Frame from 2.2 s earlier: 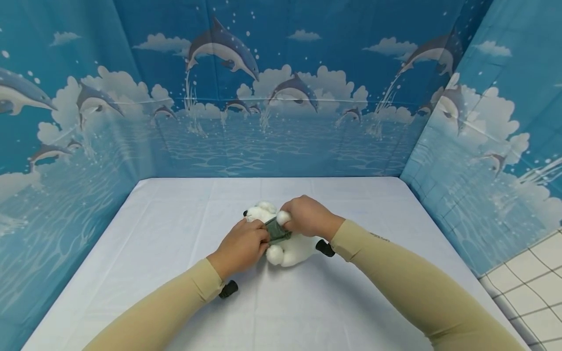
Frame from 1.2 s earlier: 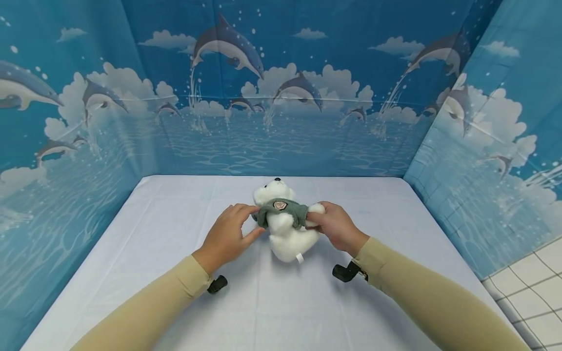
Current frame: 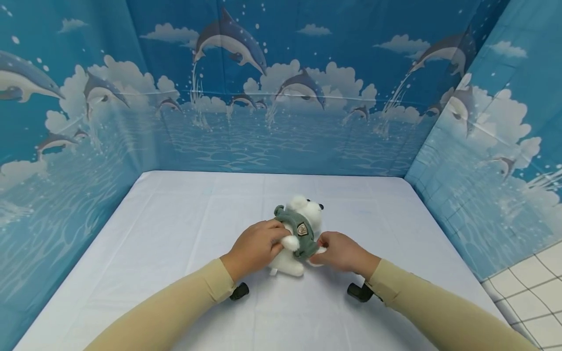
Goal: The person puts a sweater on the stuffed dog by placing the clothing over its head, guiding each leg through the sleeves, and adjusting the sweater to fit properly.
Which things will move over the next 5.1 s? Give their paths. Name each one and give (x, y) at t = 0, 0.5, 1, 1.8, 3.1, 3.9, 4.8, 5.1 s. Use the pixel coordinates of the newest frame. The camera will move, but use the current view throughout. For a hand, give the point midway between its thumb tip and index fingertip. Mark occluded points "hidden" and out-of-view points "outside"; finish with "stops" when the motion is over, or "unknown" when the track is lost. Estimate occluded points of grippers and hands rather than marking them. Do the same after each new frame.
white stuffed dog: (295, 237) (296, 252) (285, 248) stops
small green sweater: (299, 231) (303, 244) (293, 247) (292, 248) (289, 245) stops
right hand: (323, 254) (298, 222) (300, 222) (303, 224) (299, 249) (298, 252) stops

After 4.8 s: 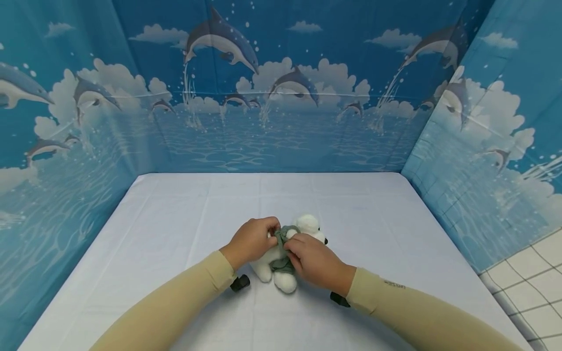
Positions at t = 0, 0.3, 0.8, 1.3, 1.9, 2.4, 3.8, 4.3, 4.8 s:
left hand: (286, 237) (291, 235) (292, 239) (288, 239) (286, 244) (292, 220) stops
right hand: (295, 255) (297, 253) (301, 234) (304, 241) (302, 242) (299, 242) (301, 250) (304, 254) (305, 253)

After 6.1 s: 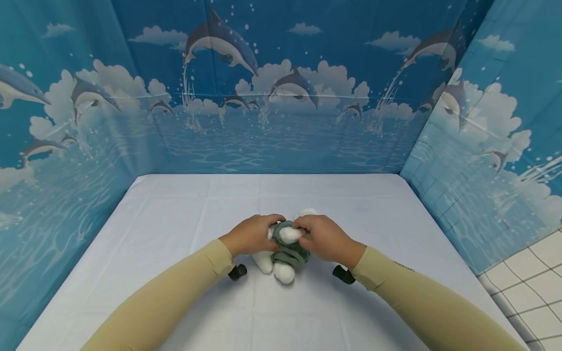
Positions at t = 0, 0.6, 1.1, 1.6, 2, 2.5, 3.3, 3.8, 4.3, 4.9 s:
white stuffed dog: (285, 245) (291, 234) (292, 237) (293, 237) (293, 236) (291, 241) (292, 246) (291, 249) (294, 254) (292, 236)
small green sweater: (290, 248) (290, 235) (296, 236) (297, 236) (295, 235) (294, 238) (294, 239) (295, 245) (297, 254) (293, 232)
left hand: (292, 235) (292, 224) (302, 242) (299, 238) (292, 235) (294, 229) (282, 238) (297, 234) (297, 240) (292, 232)
right hand: (304, 234) (312, 243) (307, 231) (304, 224) (303, 224) (306, 228) (307, 222) (308, 231) (305, 235) (307, 223)

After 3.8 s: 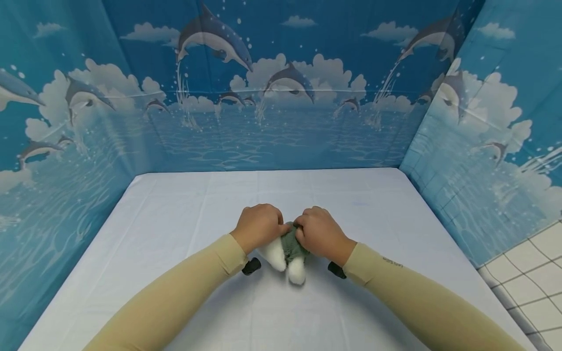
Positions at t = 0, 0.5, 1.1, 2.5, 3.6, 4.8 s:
white stuffed dog: (289, 247) (291, 251) (289, 233) (291, 237) (291, 238) (289, 231)
small green sweater: (292, 242) (295, 251) (290, 229) (295, 234) (292, 235) (284, 234)
left hand: (294, 231) (295, 237) (289, 229) (293, 228) (288, 240) (277, 239)
right hand: (305, 228) (303, 232) (305, 219) (311, 218) (307, 218) (303, 205)

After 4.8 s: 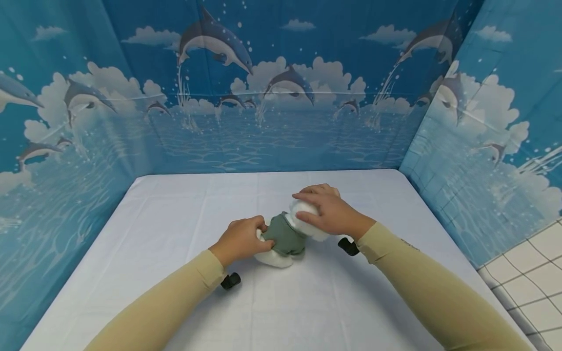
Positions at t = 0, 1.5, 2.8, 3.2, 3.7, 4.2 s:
white stuffed dog: (290, 232) (292, 227) (281, 211) stops
left hand: (278, 240) (298, 217) (277, 196) (277, 203) stops
right hand: (304, 207) (307, 201) (299, 195) (299, 198) stops

